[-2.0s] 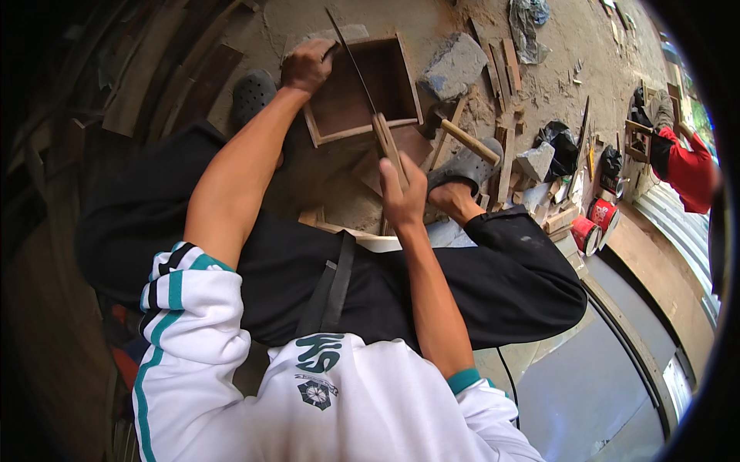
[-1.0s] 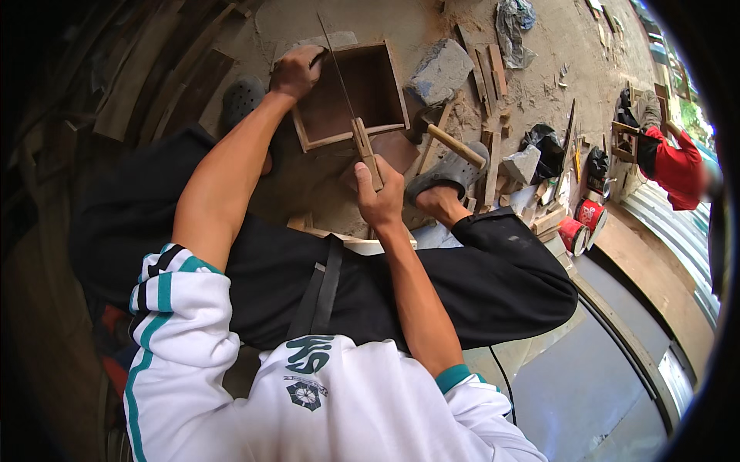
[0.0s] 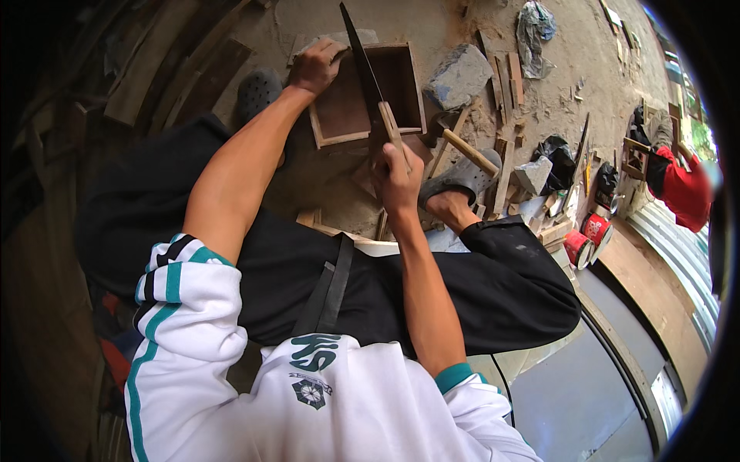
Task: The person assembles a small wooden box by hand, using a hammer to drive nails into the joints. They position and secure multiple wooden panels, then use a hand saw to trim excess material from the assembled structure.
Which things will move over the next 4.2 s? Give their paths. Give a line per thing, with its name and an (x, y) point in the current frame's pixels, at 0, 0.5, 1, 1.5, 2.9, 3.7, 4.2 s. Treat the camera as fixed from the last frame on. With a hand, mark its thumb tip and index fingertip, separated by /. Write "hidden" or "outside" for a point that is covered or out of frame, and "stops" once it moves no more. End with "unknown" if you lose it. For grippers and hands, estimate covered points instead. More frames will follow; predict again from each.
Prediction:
hand saw with wooden handle: (375, 97) (413, 110) (420, 112) (374, 123) stops
right hand: (389, 150)/(383, 165) (415, 168)/(409, 181) (417, 172)/(412, 185) (378, 185)/(386, 194) (370, 192)/(371, 181) (367, 179)/(371, 178) (372, 185)/(373, 185)

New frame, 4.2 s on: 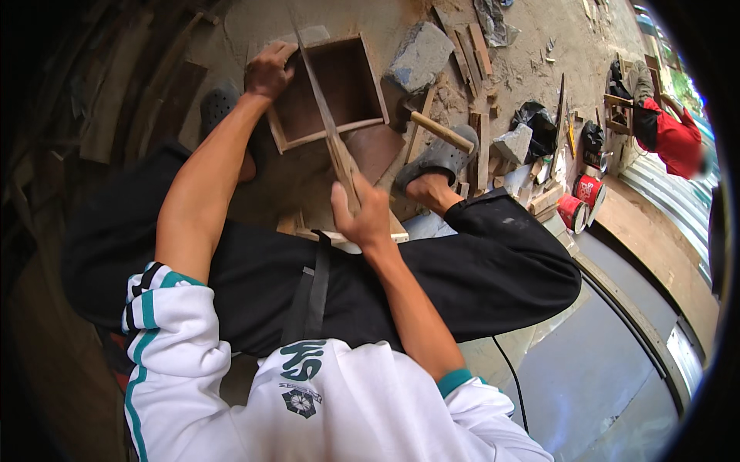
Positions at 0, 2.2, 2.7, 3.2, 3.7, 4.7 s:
hand saw with wooden handle: (328, 120) (336, 93) (333, 95) (321, 124) (322, 98) (327, 108)
right hand: (339, 184)/(341, 183) (364, 137)/(360, 158) (362, 138)/(356, 157) (328, 183)/(333, 186) (333, 156)/(338, 168) (332, 160)/(337, 171)

